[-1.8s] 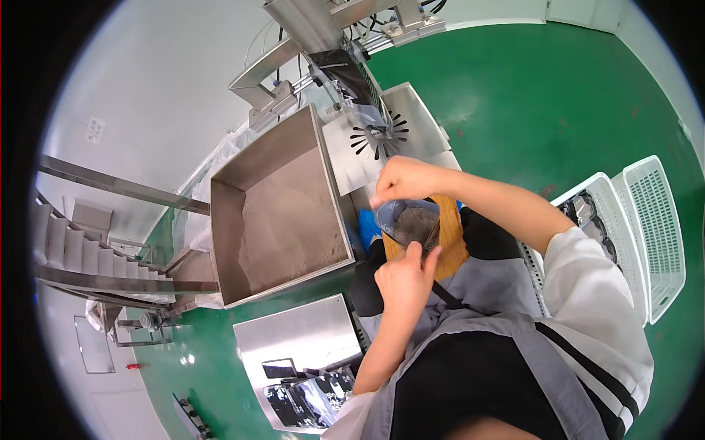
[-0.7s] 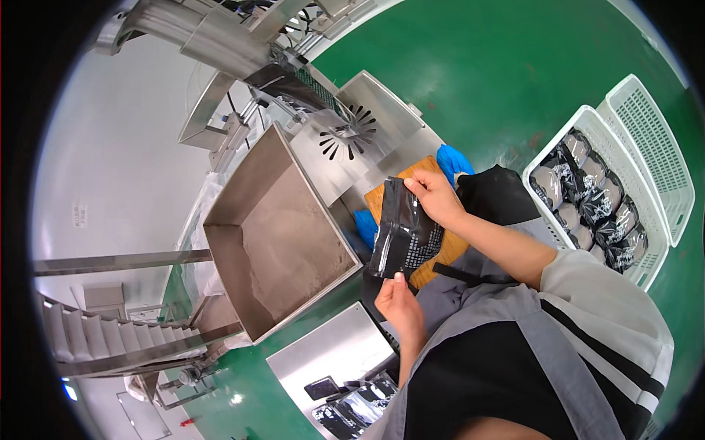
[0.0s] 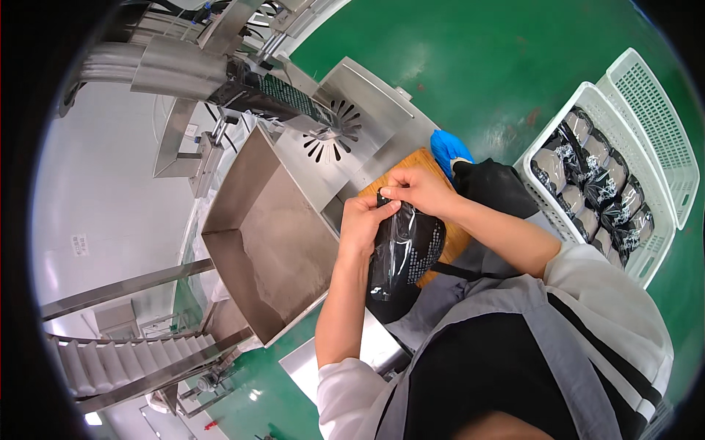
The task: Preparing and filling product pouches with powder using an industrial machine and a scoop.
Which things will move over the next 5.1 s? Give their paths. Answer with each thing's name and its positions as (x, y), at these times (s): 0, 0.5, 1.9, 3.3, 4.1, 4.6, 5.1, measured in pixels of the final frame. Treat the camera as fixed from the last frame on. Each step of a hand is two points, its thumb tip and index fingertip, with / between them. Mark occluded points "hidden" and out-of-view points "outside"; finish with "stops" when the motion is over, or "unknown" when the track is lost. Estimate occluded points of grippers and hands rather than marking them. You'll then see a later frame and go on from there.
black printed pouch: (405, 246) (410, 244) (589, 190) hidden hidden hidden hidden
left hand: (398, 206)/(398, 207) (379, 278)/(380, 281) (425, 206)/(423, 201) (414, 266)/(409, 268) (416, 269)/(406, 267) (440, 248)/(420, 231) (246, 389)/(238, 353)
right hand: (385, 189)/(399, 196) (405, 190)/(414, 197) (606, 146)/(602, 143) (362, 271)/(361, 264) (425, 145)/(416, 135) outside (232, 345)/(229, 341)

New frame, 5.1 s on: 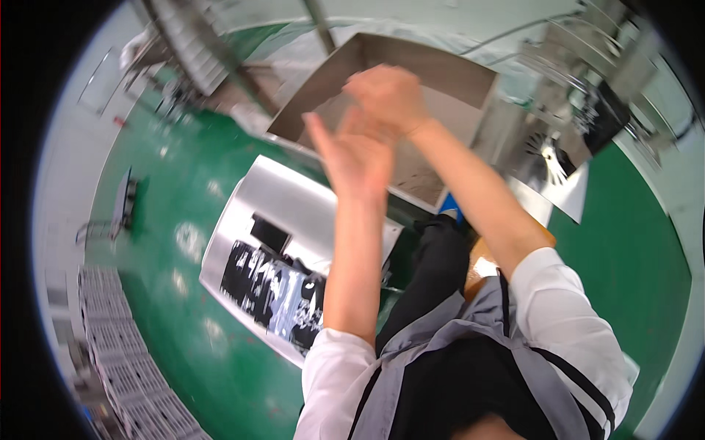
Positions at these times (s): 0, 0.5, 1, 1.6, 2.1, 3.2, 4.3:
black printed pouch: (300, 306) (300, 306) (300, 306) (316, 328) (346, 276) (550, 178) (590, 239)
left hand: (301, 127)/(346, 105) (209, 190)/(220, 159) (307, 312)/(292, 314) (333, 326)/(327, 338) (405, 276)/(398, 283) (548, 226)/(539, 227) (530, 158)/(536, 168)
right hand: (352, 95)/(355, 89) (366, 126)/(354, 120) (367, 308)/(346, 302) (363, 314)/(350, 299) (415, 301)/(393, 265) (537, 234)/(534, 218) (609, 302)/(615, 280)

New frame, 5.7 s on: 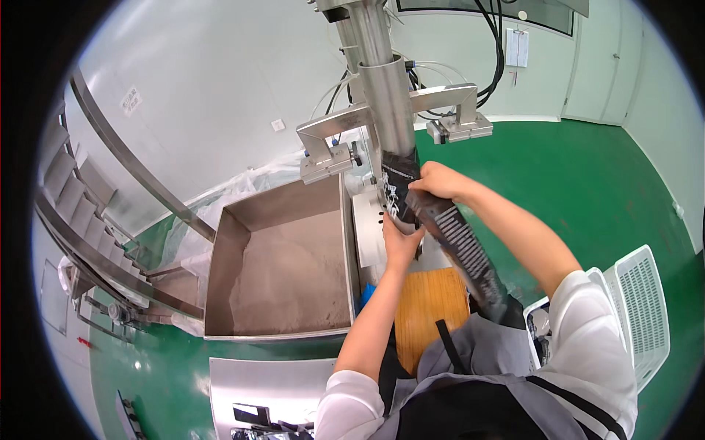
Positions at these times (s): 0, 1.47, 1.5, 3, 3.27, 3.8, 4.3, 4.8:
black printed pouch: (400, 192) (444, 309) (444, 309) (444, 309) (444, 309) (444, 309) (442, 318) (425, 319)
black printed pouch: (463, 251) (497, 251) (494, 249) (406, 176) stops
left hand: (422, 231)/(387, 211) (397, 132)/(379, 121) (390, 129)/(382, 119) (390, 169)/(390, 161) (349, 188)/(348, 189) (416, 291)/(414, 282) (460, 355)/(443, 353) (417, 344)/(411, 334)
right hand: (411, 192)/(425, 194) (458, 216)/(460, 215) (455, 215)/(458, 214) (422, 172)/(430, 176) (419, 172)/(429, 181) (443, 246)/(434, 253) (424, 300)/(416, 293) (448, 307)/(442, 306)

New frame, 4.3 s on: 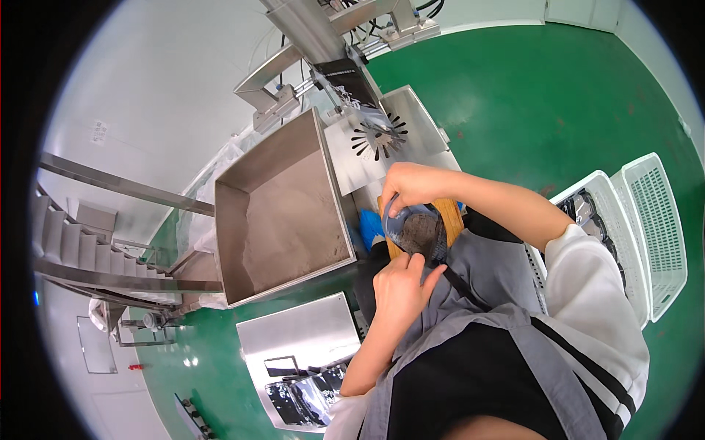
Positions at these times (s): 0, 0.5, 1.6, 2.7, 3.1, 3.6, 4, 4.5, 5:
black printed pouch: (416, 231) (405, 235) (406, 244) (409, 248) (408, 248) (424, 261) (446, 271) (626, 276) (582, 284)
left hand: (441, 270)/(421, 269) (402, 263)/(394, 252) (407, 220)/(408, 220) (406, 233)/(410, 239) (383, 270)/(384, 274) (377, 254)/(377, 252) (379, 248)/(379, 253) (511, 162)/(518, 157) (440, 231)/(441, 225)
right hand: (396, 215)/(387, 210) (429, 219)/(422, 219) (419, 197)/(425, 213) (415, 200)/(417, 207) (417, 198)/(419, 205) (411, 253)/(407, 236) (463, 290)/(468, 285) (629, 306)/(624, 319) (590, 270)/(595, 266)

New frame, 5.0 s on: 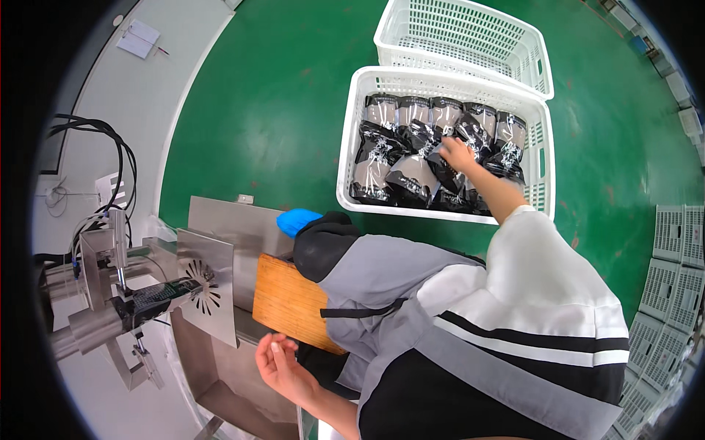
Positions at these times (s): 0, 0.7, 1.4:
black printed pouch: (454, 159) (407, 177) hidden
left hand: (275, 342)/(272, 334) (289, 369)/(287, 363) (317, 415)/(315, 412)
right hand: (446, 143)/(447, 133) (403, 166)/(399, 157) (289, 197)/(285, 195)

